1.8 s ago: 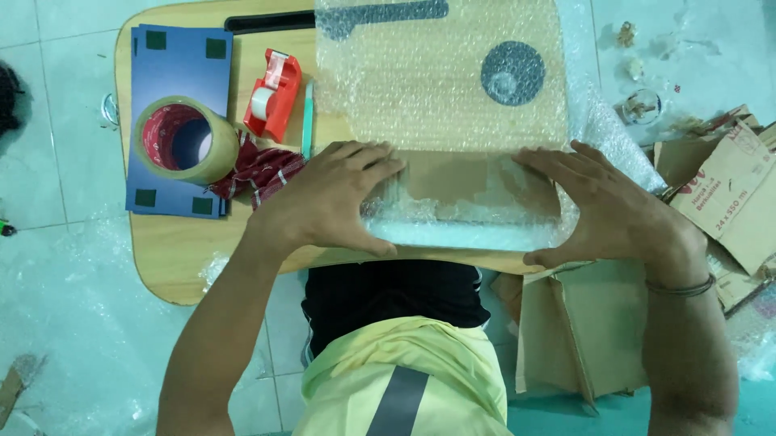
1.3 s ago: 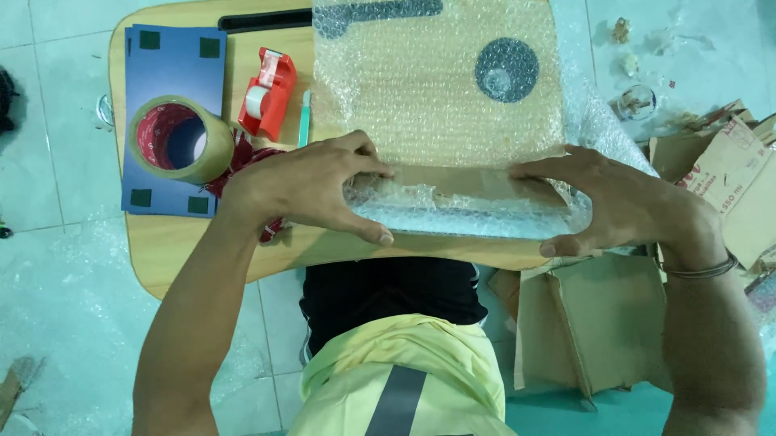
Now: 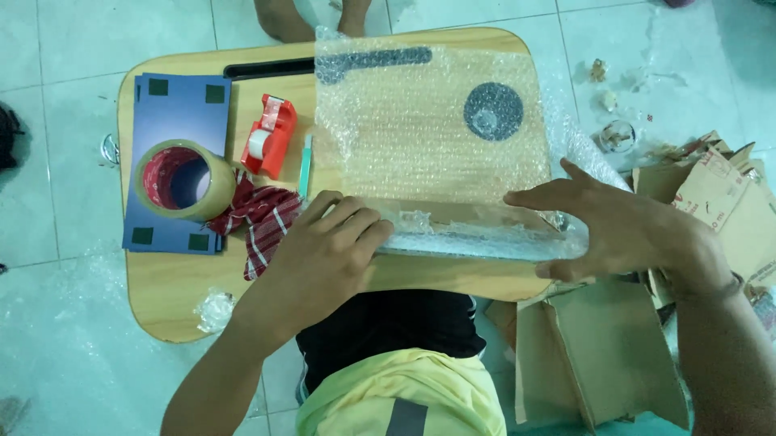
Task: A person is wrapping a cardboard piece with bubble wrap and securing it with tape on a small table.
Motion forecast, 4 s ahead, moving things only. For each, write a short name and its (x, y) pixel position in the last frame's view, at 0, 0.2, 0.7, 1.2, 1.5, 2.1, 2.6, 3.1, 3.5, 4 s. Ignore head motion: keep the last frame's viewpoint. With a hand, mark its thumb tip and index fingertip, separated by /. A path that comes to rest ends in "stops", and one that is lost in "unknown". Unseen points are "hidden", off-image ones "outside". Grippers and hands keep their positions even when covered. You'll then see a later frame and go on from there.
flat cardboard piece with red print: (456, 230) (457, 231) (460, 183) (451, 198) (451, 213) (454, 205) (448, 214) (447, 213) (441, 217) (442, 218)
bubble wrap sheet: (443, 148) (446, 152) (447, 139) (449, 171) (451, 191) (454, 205) (448, 214) (454, 214) (449, 217) (449, 217)
left hand: (372, 250)/(386, 228) (363, 246)/(386, 228) (364, 154)/(389, 157) (400, 153)/(403, 120) (385, 163)/(417, 77) (387, 147)/(383, 124) (379, 170)/(373, 172) (369, 182)/(373, 170) (382, 207)/(366, 180) (379, 229)/(367, 189)
right hand: (549, 278)/(514, 203) (518, 285)/(513, 227) (520, 182)/(528, 161) (497, 178)/(510, 127) (488, 191)/(505, 100) (511, 182)/(528, 173) (520, 200)/(532, 181) (445, 253)/(490, 195) (452, 255)/(483, 205) (452, 261)/(484, 203)

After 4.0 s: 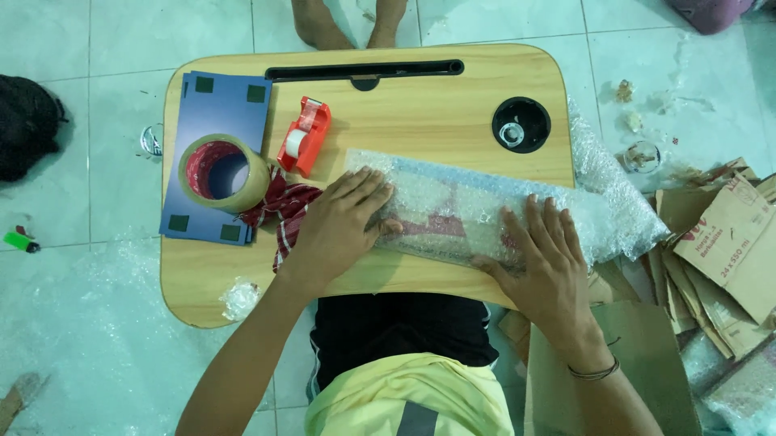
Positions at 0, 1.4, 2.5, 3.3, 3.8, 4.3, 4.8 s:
flat cardboard piece with red print: (463, 218) (479, 222) (487, 209) (487, 212) (485, 211) (484, 212) (476, 212)
bubble wrap sheet: (470, 218) (481, 220) (491, 206) (492, 206) (490, 207) (488, 208) (481, 207)
red striped cloth: (284, 206) (279, 198) (272, 199) (275, 198) (267, 198) (275, 197) (277, 202)
teal utility knife: hidden (325, 205) (301, 184) hidden hidden hidden (307, 251)
left hand: (403, 225)/(393, 187) (317, 216)/(309, 218) (330, 230)/(325, 218) (324, 212)/(337, 207) (322, 203)/(329, 205) (334, 214)/(333, 216) (327, 218)/(322, 221)
right hand: (471, 260)/(505, 206) (480, 261)/(520, 208) (487, 256)/(514, 193) (378, 226)/(363, 203) (371, 218)/(366, 206) (368, 219)/(365, 206) (350, 215)/(358, 204)

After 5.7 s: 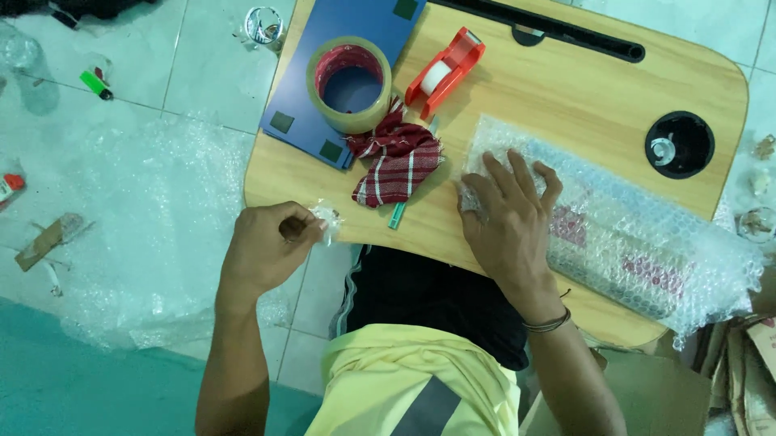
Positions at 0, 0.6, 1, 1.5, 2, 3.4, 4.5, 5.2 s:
flat cardboard piece with red print: (590, 230) (598, 234) (628, 239) (562, 222) (588, 230) (572, 274) (550, 259) (551, 257)
bubble wrap sheet: (600, 228) (607, 234) (628, 239) (563, 220) (589, 228) (570, 268) (555, 240) (560, 235)
left hand: (316, 227)/(314, 234) (325, 236)/(305, 230) (314, 234)/(300, 218) (549, 281)/(560, 229) (548, 266)/(562, 206) (506, 281)/(546, 235) (551, 263)/(550, 172) (596, 188)/(593, 182)
right hand: (464, 191)/(466, 181) (455, 195)/(468, 180) (444, 239)/(491, 200) (728, 279)/(752, 264) (592, 271)/(703, 233) (675, 334)/(668, 316) (616, 214)/(616, 164) (620, 224)/(630, 187)

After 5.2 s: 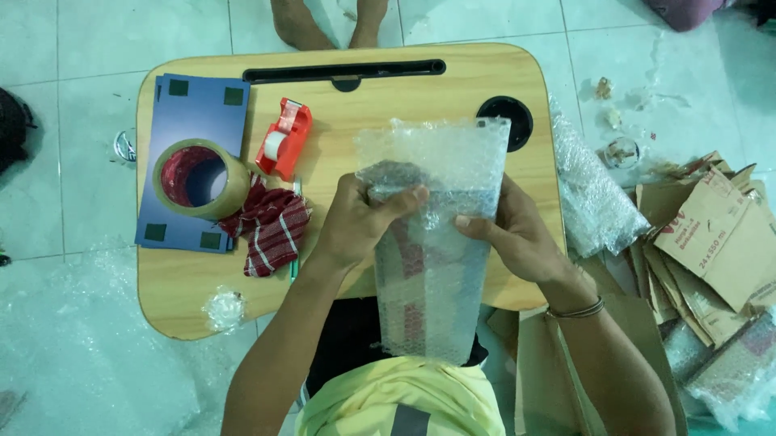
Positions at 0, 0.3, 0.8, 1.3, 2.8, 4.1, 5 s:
flat cardboard piece with red print: (430, 264) (434, 259) (431, 268) (430, 271) (458, 226) (450, 221) (450, 221)
bubble wrap sheet: (430, 242) (435, 239) (433, 252) (432, 261) (460, 219) (449, 215) (449, 215)
red tape dispenser: (284, 138) (284, 138) (284, 138) (284, 138) (284, 138) (386, 193) (392, 205)
left hand: (421, 198)/(421, 193) (430, 178)/(429, 199) (440, 193)/(431, 209) (429, 208)/(438, 197) (346, 178)/(268, 135) (365, 218)/(365, 189) (381, 231)/(343, 182)
right hand: (458, 218)/(457, 184) (481, 216)/(467, 186) (466, 201)/(472, 207) (467, 203)/(466, 186) (402, 147)/(408, 68) (401, 226)/(418, 221) (452, 219)/(470, 223)

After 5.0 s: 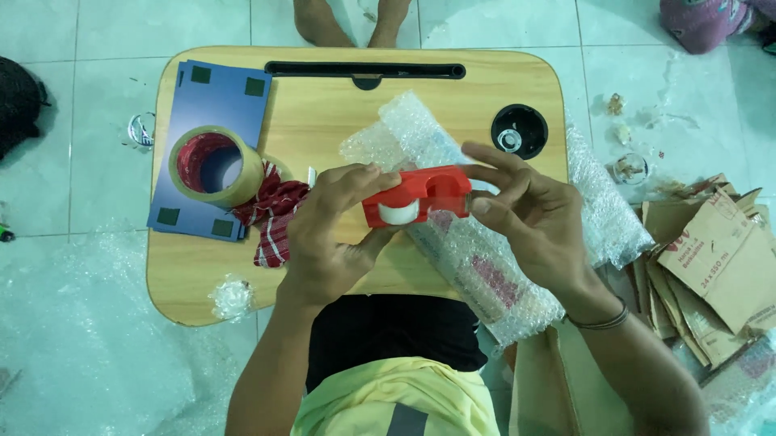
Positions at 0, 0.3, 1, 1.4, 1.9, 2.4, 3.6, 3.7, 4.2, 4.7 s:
red tape dispenser: (418, 197) (418, 204) (419, 229) (418, 225) (420, 223) (422, 217) (322, 102) (327, 104) (345, 117) (345, 117)
small strip of clear tape: hidden hidden hidden hidden hidden (466, 211) (466, 200) (465, 201) (457, 208) (412, 161)
left hand: (405, 223)/(376, 170) (405, 231)/(377, 179) (406, 255)/(382, 200) (409, 250)/(383, 199) (411, 245)/(385, 198) (411, 238)/(384, 193) (337, 123)/(303, 82) (339, 127)/(307, 89) (447, 218)/(457, 211) (416, 159)/(417, 163)
right hand: (478, 215)/(496, 220) (480, 221)/(495, 226) (463, 230)/(475, 242) (460, 219)/(475, 234) (458, 215)/(478, 232) (463, 207)/(482, 224) (489, 214)/(467, 206) (487, 212)/(466, 206) (474, 211)/(451, 217) (452, 223)/(433, 210)

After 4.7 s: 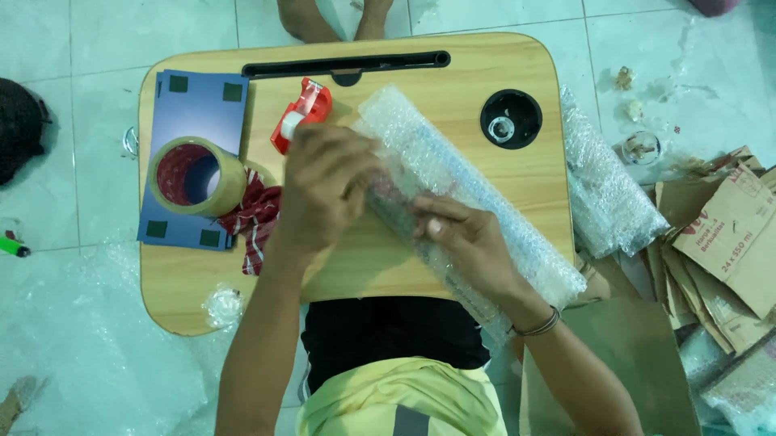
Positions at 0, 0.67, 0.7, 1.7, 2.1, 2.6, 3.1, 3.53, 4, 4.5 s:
small strip of clear tape: (378, 163) (411, 146) (410, 146) (409, 161) (408, 164) (409, 163) (404, 170) stops
left hand: (381, 162)/(384, 165) (409, 154)/(416, 155) (409, 154)/(415, 154) (402, 162)/(415, 161) (404, 177)/(415, 174) (402, 176)/(408, 177) (409, 180)/(402, 184) (401, 177)/(397, 183) (381, 193)/(391, 195) (372, 198)/(391, 181)
right hand: (431, 224)/(414, 210) (419, 223)/(444, 185) (417, 222)/(440, 189) (412, 218)/(427, 172) (417, 219)/(431, 173) (418, 221)/(427, 175) (414, 219)/(425, 175) (419, 222)/(422, 177) (416, 223)/(421, 176) (411, 223)/(419, 176)

